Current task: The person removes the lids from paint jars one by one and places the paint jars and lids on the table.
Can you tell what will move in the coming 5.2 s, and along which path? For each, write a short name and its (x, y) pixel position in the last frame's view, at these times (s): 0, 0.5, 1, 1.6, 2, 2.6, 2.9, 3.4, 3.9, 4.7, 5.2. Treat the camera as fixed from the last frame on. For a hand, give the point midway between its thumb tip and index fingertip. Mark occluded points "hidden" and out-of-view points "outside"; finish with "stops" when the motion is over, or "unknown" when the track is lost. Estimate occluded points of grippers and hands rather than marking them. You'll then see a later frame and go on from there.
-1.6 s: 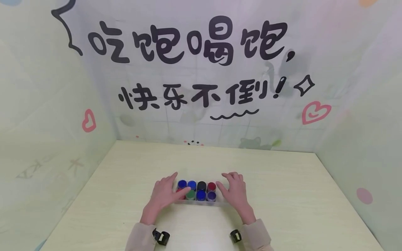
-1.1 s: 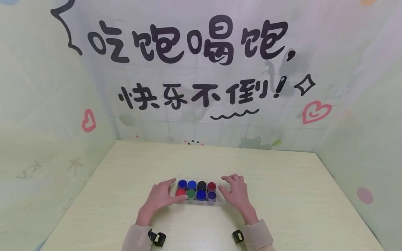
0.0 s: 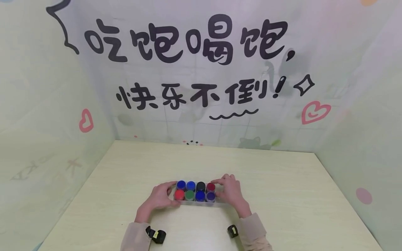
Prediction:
dark red paint jar: (210, 189) (211, 189) (210, 189) (210, 189) (211, 188) (215, 182) (217, 175) (217, 167) (215, 161) (208, 165) (207, 166)
dark red paint jar lid: (210, 186) (211, 186) (210, 186) (210, 186) (211, 185) (215, 177) (217, 171) (218, 163) (215, 156) (208, 160) (207, 161)
left hand: (174, 193) (174, 193) (174, 193) (174, 193) (173, 193) (173, 194) (173, 193) (173, 194) (180, 176) (202, 162) (202, 163)
right hand: (208, 188) (207, 187) (206, 187) (206, 188) (207, 187) (211, 179) (212, 175) (213, 167) (210, 161) (203, 165) (202, 165)

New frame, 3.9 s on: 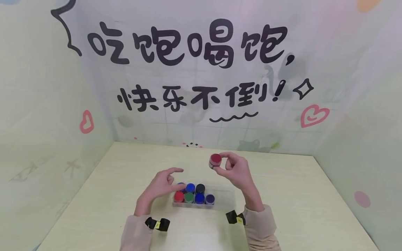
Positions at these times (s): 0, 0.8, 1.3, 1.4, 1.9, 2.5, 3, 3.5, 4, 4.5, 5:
dark red paint jar: (215, 163) (208, 167) (207, 168) (207, 167) (207, 168) (207, 169) (206, 171) (205, 172) stops
dark red paint jar lid: (215, 158) (208, 162) (207, 163) (207, 162) (207, 163) (207, 164) (206, 166) (205, 168) stops
left hand: (180, 178) (203, 163) (203, 164) (203, 164) (203, 165) (201, 165) (201, 167) (199, 168) stops
right hand: (210, 163) (203, 166) (202, 167) (202, 167) (202, 167) (201, 169) (201, 170) (199, 172) stops

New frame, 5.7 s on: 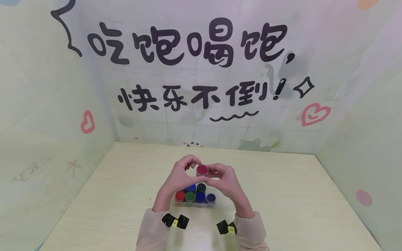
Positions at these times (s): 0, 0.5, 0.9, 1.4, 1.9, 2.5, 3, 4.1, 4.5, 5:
dark red paint jar: (202, 174) (201, 174) (202, 174) (201, 174) (208, 174) (221, 175) (237, 179) (258, 192) (258, 194) (260, 195)
dark red paint jar lid: (202, 169) (201, 170) (202, 170) (201, 169) (190, 167) (173, 172) (157, 175) (147, 188) (146, 192) (145, 193)
left hand: (199, 171) (198, 170) (197, 171) (197, 171) (187, 169) (169, 173) (154, 176) (143, 188) (142, 193) (140, 194)
right hand: (197, 174) (196, 174) (197, 174) (196, 174) (203, 174) (216, 176) (232, 180) (254, 194) (255, 195) (256, 198)

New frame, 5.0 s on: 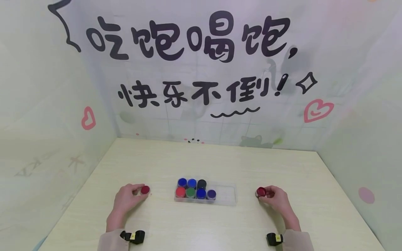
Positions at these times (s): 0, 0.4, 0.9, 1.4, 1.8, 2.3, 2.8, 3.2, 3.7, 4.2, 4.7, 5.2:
purple paint jar: (211, 197) (211, 197) (211, 197) (211, 197) (211, 197) (212, 196) (212, 196) (212, 193) (213, 187) (213, 179) (214, 170) (211, 165)
purple paint jar lid: (212, 194) (212, 194) (212, 194) (212, 194) (212, 194) (212, 193) (212, 193) (212, 190) (213, 184) (213, 175) (215, 166) (211, 161)
left hand: (141, 190) (150, 187) (167, 188) (172, 189) (174, 190) (176, 189) (176, 189) (175, 189) (175, 189) (180, 177) (188, 167) (199, 160)
right hand: (256, 195) (249, 186) (222, 187) (214, 191) (211, 193) (208, 195) (207, 196) (209, 193) (209, 187) (209, 178) (210, 170) (206, 164)

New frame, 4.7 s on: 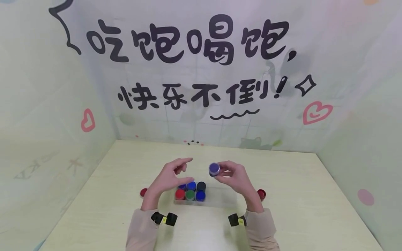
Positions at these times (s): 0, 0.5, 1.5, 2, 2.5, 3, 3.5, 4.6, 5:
purple paint jar: (214, 172) (210, 167) (206, 169) (206, 170) (205, 171) stops
purple paint jar lid: (214, 168) (210, 163) (206, 164) (206, 165) (205, 166) stops
left hand: (188, 169) (199, 162) (203, 165) (203, 166) (202, 167) stops
right hand: (210, 172) (206, 166) (202, 169) (201, 170) (201, 171) stops

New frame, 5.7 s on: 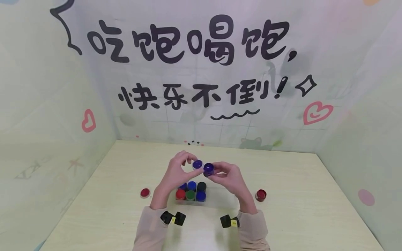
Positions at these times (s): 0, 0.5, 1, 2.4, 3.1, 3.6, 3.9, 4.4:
purple paint jar: (209, 169) (218, 168) (230, 170) (275, 188) (277, 196) (277, 199) stops
purple paint jar lid: (197, 165) (183, 165) (169, 171) (134, 181) (130, 192) (131, 195) stops
left hand: (194, 166) (180, 167) (166, 172) (131, 181) (126, 192) (127, 195) stops
right hand: (204, 171) (214, 170) (226, 173) (270, 191) (273, 199) (273, 202) stops

